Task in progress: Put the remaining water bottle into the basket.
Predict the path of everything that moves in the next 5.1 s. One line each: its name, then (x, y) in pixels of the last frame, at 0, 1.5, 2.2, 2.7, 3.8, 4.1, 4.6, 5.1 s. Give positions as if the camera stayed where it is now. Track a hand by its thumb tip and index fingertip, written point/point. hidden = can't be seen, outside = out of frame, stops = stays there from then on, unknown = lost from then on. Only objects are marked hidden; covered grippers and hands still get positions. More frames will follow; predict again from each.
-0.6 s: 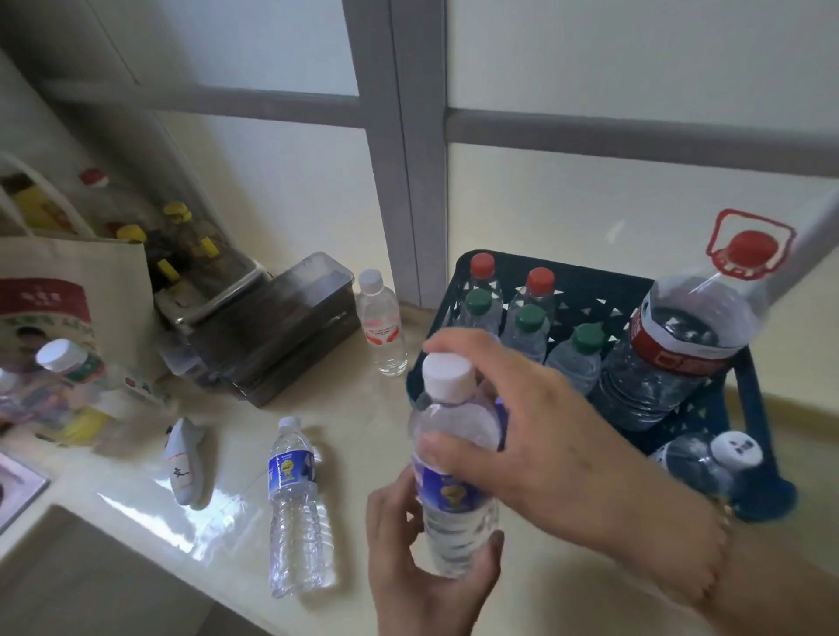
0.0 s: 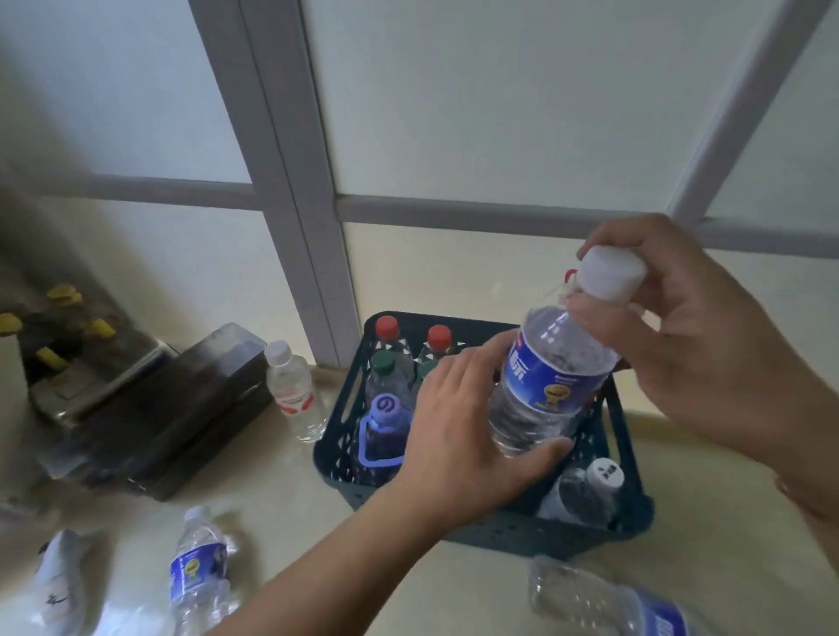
clear water bottle with blue label and white cap: (553, 367) (513, 481) stops
clear water bottle with blue label and white cap: (623, 608) (634, 621) outside (584, 379) (536, 428) stops
clear water bottle with blue label and white cap: (199, 577) (199, 577) (199, 577) (199, 577) (199, 577) (197, 597) (133, 565) (511, 286)
left hand: (566, 440)/(520, 334) outside/(651, 617) outside (607, 399)/(571, 339) (354, 483)/(344, 451) (234, 609)/(162, 593) unknown
right hand: (572, 304)/(575, 266) (719, 635)/(725, 622) outside (583, 332)/(588, 312) (499, 400)/(500, 365) (222, 477)/(238, 453) (115, 557)/(147, 462) (499, 287)/(541, 182)

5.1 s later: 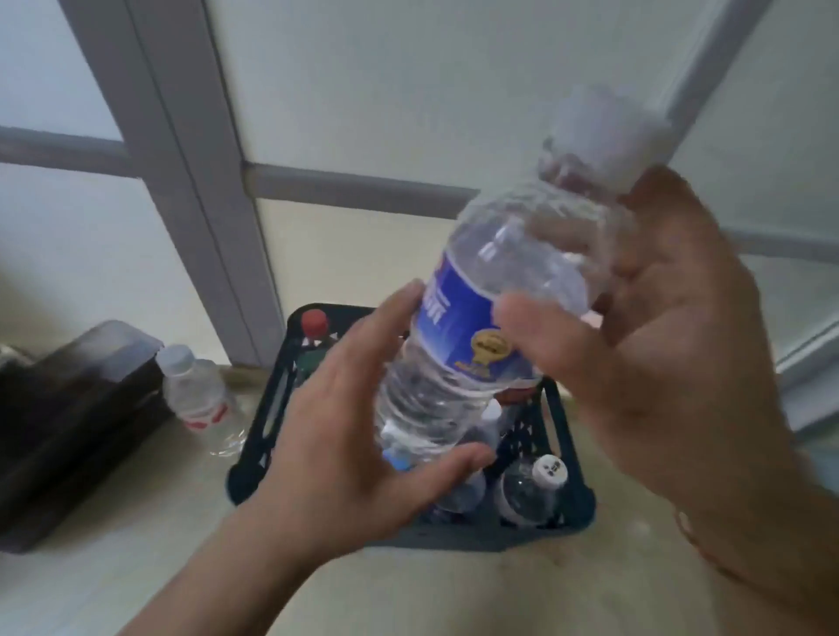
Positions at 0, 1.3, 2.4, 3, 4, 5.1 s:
clear water bottle with blue label and white cap: (486, 424) (479, 431) (467, 427) stops
clear water bottle with blue label and white cap: (492, 302) (539, 424) hidden hidden hidden (489, 396)
small clear water bottle with red label: (203, 401) (203, 401) (203, 401) (203, 401) (200, 399) (428, 272)
left hand: (512, 438)/(435, 255) (500, 421)/(506, 404) (434, 428)/(407, 401) (332, 389)/(320, 374) (230, 437)/(182, 396) (426, 337)/(419, 296)
right hand: (474, 303)/(528, 161) (524, 449)/(525, 383) (459, 420)/(441, 397) (353, 399)/(374, 384) (151, 382)/(149, 335) (410, 227)/(421, 200)

